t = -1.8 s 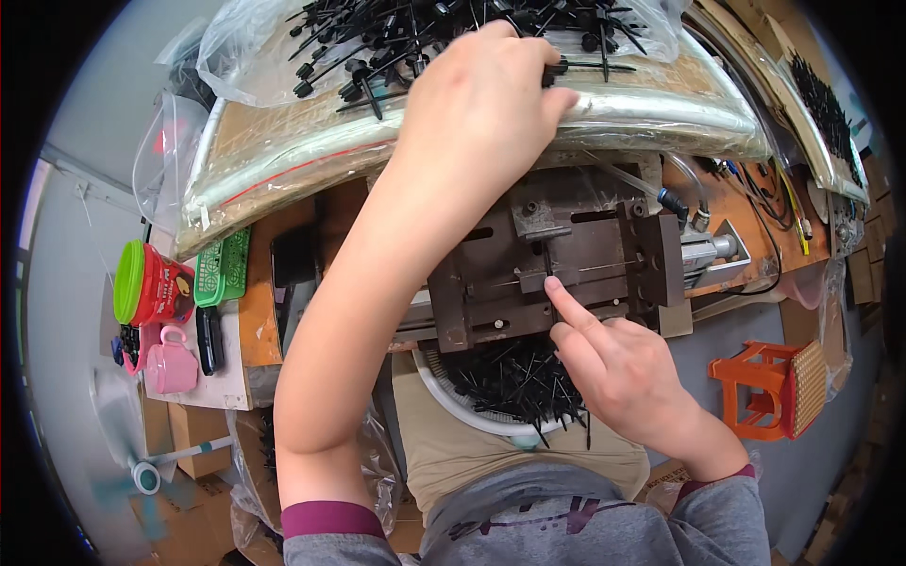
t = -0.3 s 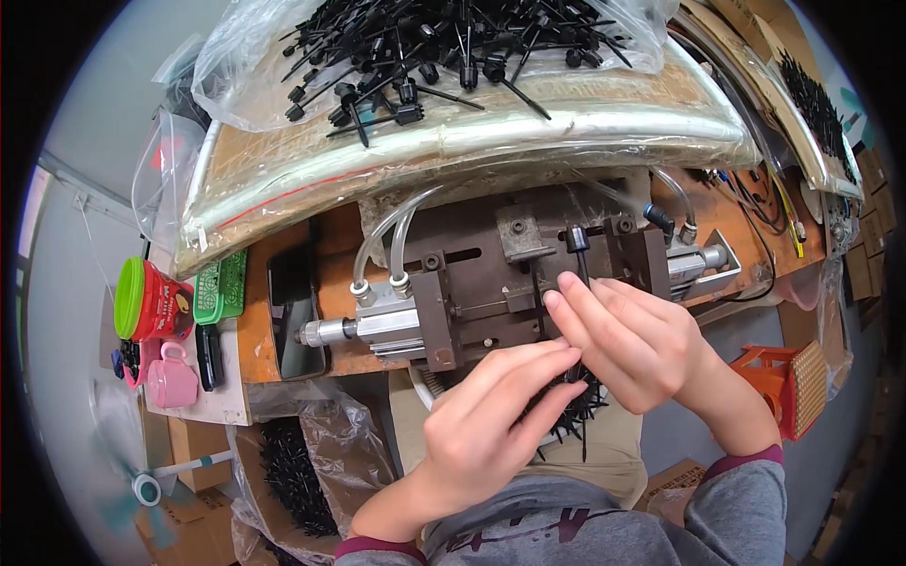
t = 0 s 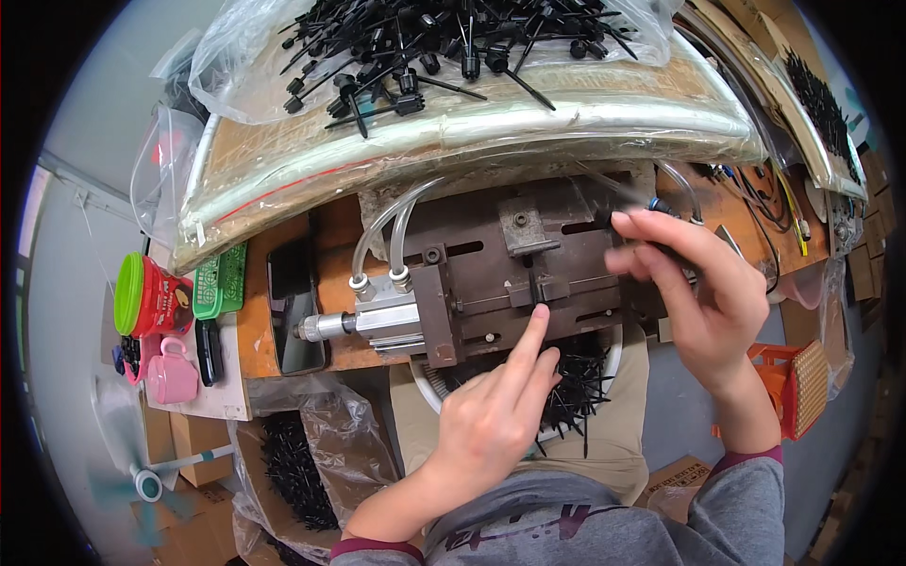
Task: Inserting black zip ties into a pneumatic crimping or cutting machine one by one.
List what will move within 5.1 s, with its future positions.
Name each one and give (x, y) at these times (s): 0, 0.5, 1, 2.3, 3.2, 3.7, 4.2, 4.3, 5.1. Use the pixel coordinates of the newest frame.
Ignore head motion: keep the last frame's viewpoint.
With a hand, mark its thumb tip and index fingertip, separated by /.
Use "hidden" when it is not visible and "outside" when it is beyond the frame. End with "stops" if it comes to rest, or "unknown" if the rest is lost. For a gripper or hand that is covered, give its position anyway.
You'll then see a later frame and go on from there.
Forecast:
black zip tie: (644, 243) (624, 271) (541, 279) hidden hidden hidden hidden hidden hidden
black zip tie: (521, 82) (521, 82) (517, 67) (540, 271) hidden hidden hidden hidden hidden
black zip tie: hidden hidden hidden (498, 131) (533, 275) hidden hidden hidden hidden
black zip tie: hidden hidden hidden hidden (598, 210) (534, 271) (536, 308) (536, 308) hidden
black zip tie: hidden hidden hidden hidden hidden hidden (477, 93) (500, 109) (539, 272)
left hand: (545, 381)/(548, 355) (565, 370)/(565, 330) (552, 374)/(549, 351) (512, 215)/(506, 167) (556, 342)/(548, 314) (453, 59)/(451, 57) (489, 108)/(481, 82) (511, 186)/(513, 148) (549, 364)/(545, 342)
right hand: (638, 254)/(629, 214) (608, 263)/(611, 269) (520, 76)/(532, 59) (560, 352)/(573, 339) (594, 285)/(607, 245) (550, 362)/(554, 348) (575, 200)/(578, 162) (581, 83)/(569, 51) (541, 59)/(526, 36)

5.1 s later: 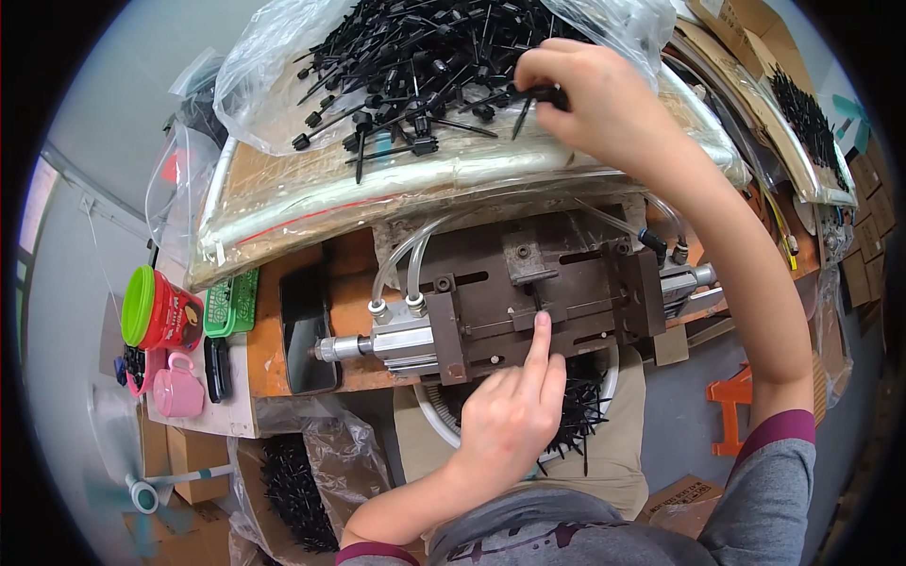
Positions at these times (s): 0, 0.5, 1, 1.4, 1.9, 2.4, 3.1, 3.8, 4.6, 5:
black zip tie: (549, 96) (594, 75) (630, 71) (543, 308) (536, 295) hidden hidden hidden hidden hidden
black zip tie: hidden hidden hidden hidden hidden (571, 352) (537, 307) (540, 329) hidden hidden
black zip tie: hidden hidden hidden hidden hidden hidden (610, 320) (572, 369) (541, 322) hidden
black zip tie: hidden hidden hidden hidden (557, 86) (598, 274) (665, 337) (635, 322) (591, 364) (532, 299)
left hand: (549, 384)/(544, 363) (545, 379)/(541, 363) (569, 359)/(544, 281) (552, 385)/(552, 343) (550, 380)/(544, 362) (565, 381)/(551, 320) (552, 392)/(548, 368) (573, 425)/(578, 393) (532, 177)/(524, 149) (516, 121)/(520, 96)
right hand: (540, 102)/(527, 80) (583, 85)/(579, 79) (613, 84)/(607, 91) (555, 132)/(569, 120) (572, 103)/(588, 96) (566, 299)/(565, 291) (615, 335)/(612, 315) (616, 339)/(592, 311) (582, 389)/(588, 366) (551, 382)/(553, 370)

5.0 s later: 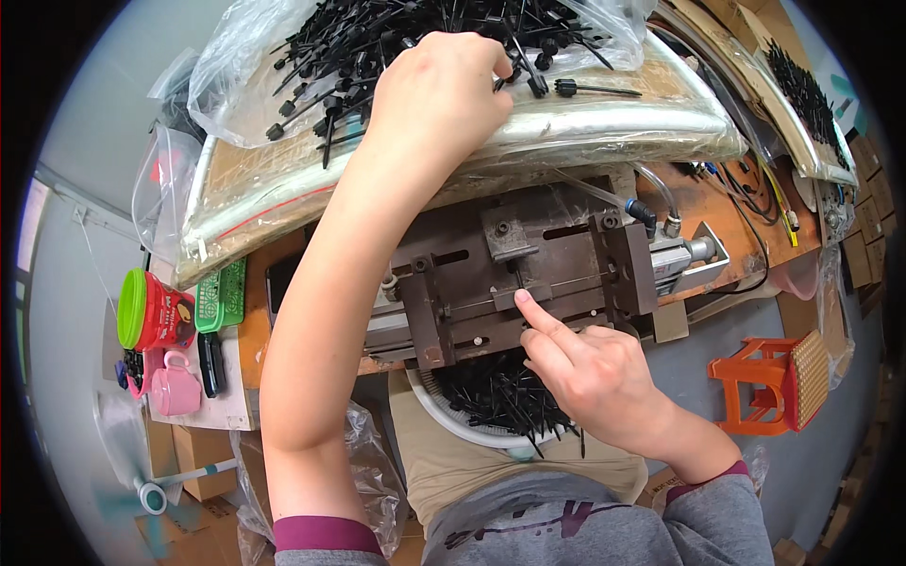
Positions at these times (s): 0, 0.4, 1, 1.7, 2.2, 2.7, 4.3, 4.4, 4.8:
black zip tie: (500, 82) (493, 206) (516, 278) hidden hidden hidden hidden hidden hidden
black zip tie: (595, 89) (595, 89) (573, 157) (517, 275) hidden hidden hidden hidden hidden
black zip tie: hidden hidden hidden hidden (513, 242) (525, 275) hidden hidden hidden
black zip tie: hidden hidden hidden hidden (528, 80) (562, 114) (503, 298) (510, 297) hidden
black zip tie: hidden hidden hidden hidden hidden hidden (430, 93) (441, 90) (538, 51)
left hand: (494, 92)/(497, 66) (514, 271)/(507, 234) (532, 367)/(530, 343) (468, 62)/(469, 59) (524, 347)/(527, 310) (538, 368)/(532, 344) (519, 402)/(514, 373) (525, 399)/(521, 373) (540, 365)/(536, 345)
right hand: (541, 364)/(542, 352) (586, 138)/(602, 113) (572, 212)/(572, 175) (542, 363)/(542, 353) (539, 105)/(555, 79) (566, 147)/(556, 122) (456, 97)/(430, 84) (467, 92)/(442, 82) (532, 60)/(523, 48)

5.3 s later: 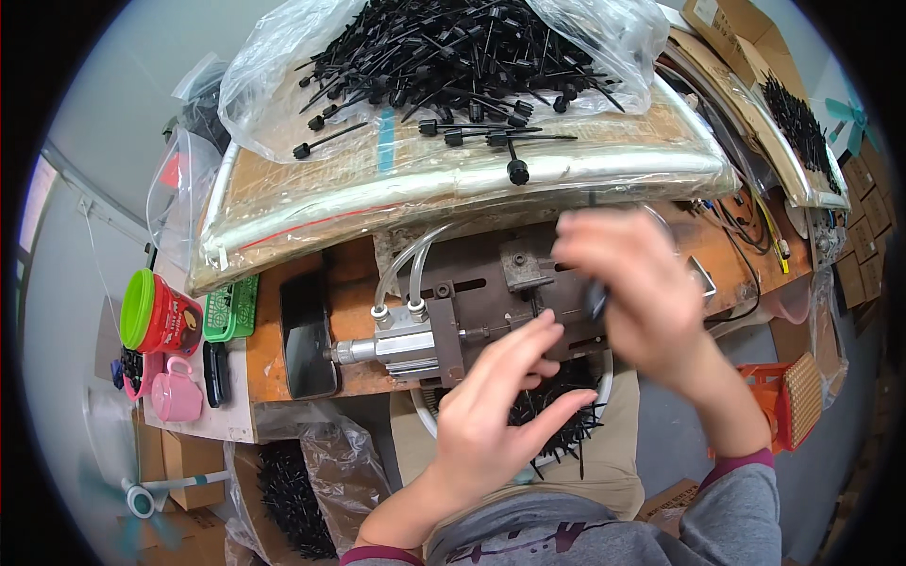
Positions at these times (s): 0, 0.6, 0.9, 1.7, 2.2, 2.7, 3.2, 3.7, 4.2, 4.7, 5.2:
black zip tie: (595, 276) (537, 313) (536, 308) (536, 310) hidden hidden hidden hidden hidden hidden hidden
black zip tie: (598, 179) (633, 312) (605, 304) (609, 312) (592, 318) (533, 311) (539, 307) hidden hidden hidden hidden
black zip tie: (514, 158) (514, 158) (514, 158) (514, 158) (514, 158) (520, 171) (488, 194) (449, 166) (467, 332) (539, 301) (544, 334)
black zip tie: hidden hidden hidden hidden hidden hidden hidden (503, 162) (565, 213) (628, 276) (575, 327)
left hand: (574, 394)/(553, 335) (548, 390)/(548, 368) (548, 387)/(547, 363) (550, 387)/(547, 366) (546, 288)/(539, 249) (530, 189)/(516, 159) (486, 185)/(474, 159) (461, 208)/(447, 170) (497, 410)/(487, 375) (545, 384)/(546, 361) (511, 239)/(500, 207)
right hand: (594, 275)/(574, 243) (633, 325)/(649, 306) (619, 355)/(615, 324) (630, 337)/(630, 318) (600, 364)/(595, 328) (548, 388)/(537, 349) (540, 375)/(535, 339) (527, 160)/(512, 138) (620, 180)/(613, 170) (625, 331)/(622, 283) (580, 386)/(583, 366)

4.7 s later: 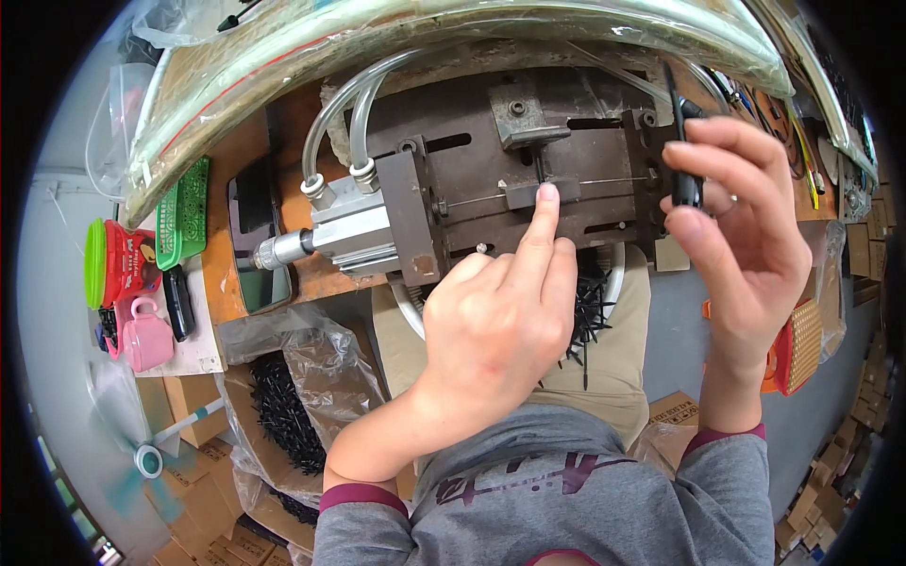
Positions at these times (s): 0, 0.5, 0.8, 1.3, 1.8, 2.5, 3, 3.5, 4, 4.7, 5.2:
black zip tie: (542, 170) (551, 212) hidden hidden hidden hidden hidden hidden hidden hidden hidden
black zip tie: (679, 141) (594, 206) (538, 177) (561, 198) hidden hidden hidden hidden hidden hidden hidden
black zip tie: hidden hidden outside outside (514, 196) (422, 247) (479, 261) (539, 181) (538, 171) hidden hidden
black zip tie: hidden hidden hidden hidden (617, 281) (543, 195) (543, 174) hidden hidden hidden hidden
black zip tie: hidden hidden hidden hidden hidden hidden hidden hidden hidden (561, 206) (542, 176)
black zip tie: hidden hidden hidden hidden hidden hidden hidden hidden hidden (632, 43) (630, 230)
black zip tie: hidden hidden hidden hidden hidden hidden hidden hidden hidden (701, 166) (709, 197)
left hand: (550, 279)/(552, 249) (501, 65)/(481, 21) outside (533, 8)/(539, 56) (528, 233)/(560, 239) (475, 309)/(478, 221) (475, 345)/(455, 270) (551, 288)/(549, 259) (550, 280)/(547, 254) (557, 319)/(557, 250) (550, 283)/(553, 248)
right hand: (671, 219)/(672, 148) (597, 286)/(605, 261) (571, 280)/(571, 267) (555, 274)/(588, 223) (588, 311)/(595, 289) (566, 298)/(555, 264) (571, 287)/(578, 257) outside outside (660, 127)/(661, 75) (695, 168)/(678, 160)

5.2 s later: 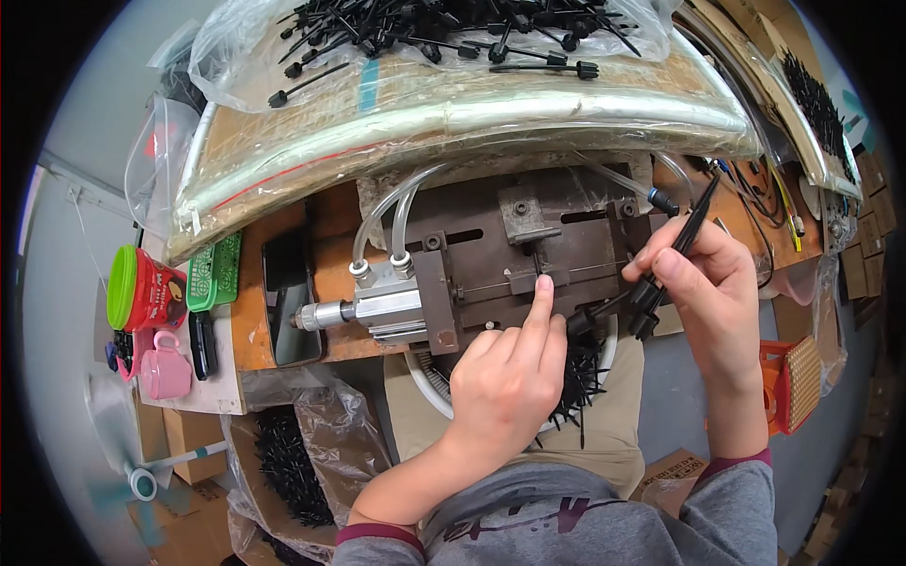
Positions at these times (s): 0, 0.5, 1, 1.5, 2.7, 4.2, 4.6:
black zip tie: (541, 263) (543, 304) hidden hidden hidden hidden hidden
black zip tie: (606, 307) (580, 355) (541, 267) hidden hidden hidden hidden
black zip tie: (674, 258) (677, 258) (674, 290) (549, 287) hidden hidden hidden
black zip tie: (668, 275) (672, 276) (680, 300) (647, 310) (537, 261) hidden hidden
black zip tie: (549, 68) (549, 68) (549, 68) (549, 68) (559, 88) (657, 275) (501, 262)
black zip tie: (529, 54) (529, 54) (529, 54) (529, 54) (552, 68) (538, 272) hidden
left hand: (547, 352)/(549, 323) (574, 414)/(574, 379) (551, 353)/(550, 325) (556, 375)/(562, 348) (549, 350)/(546, 327) (566, 357)/(575, 320) (516, 352)/(507, 299)
right hand: (656, 254)/(644, 248) (679, 246)/(650, 251) (667, 287)/(638, 305) (624, 311)/(615, 305) (585, 96)/(573, 78) (647, 274)/(620, 305) (462, 248)/(479, 264)

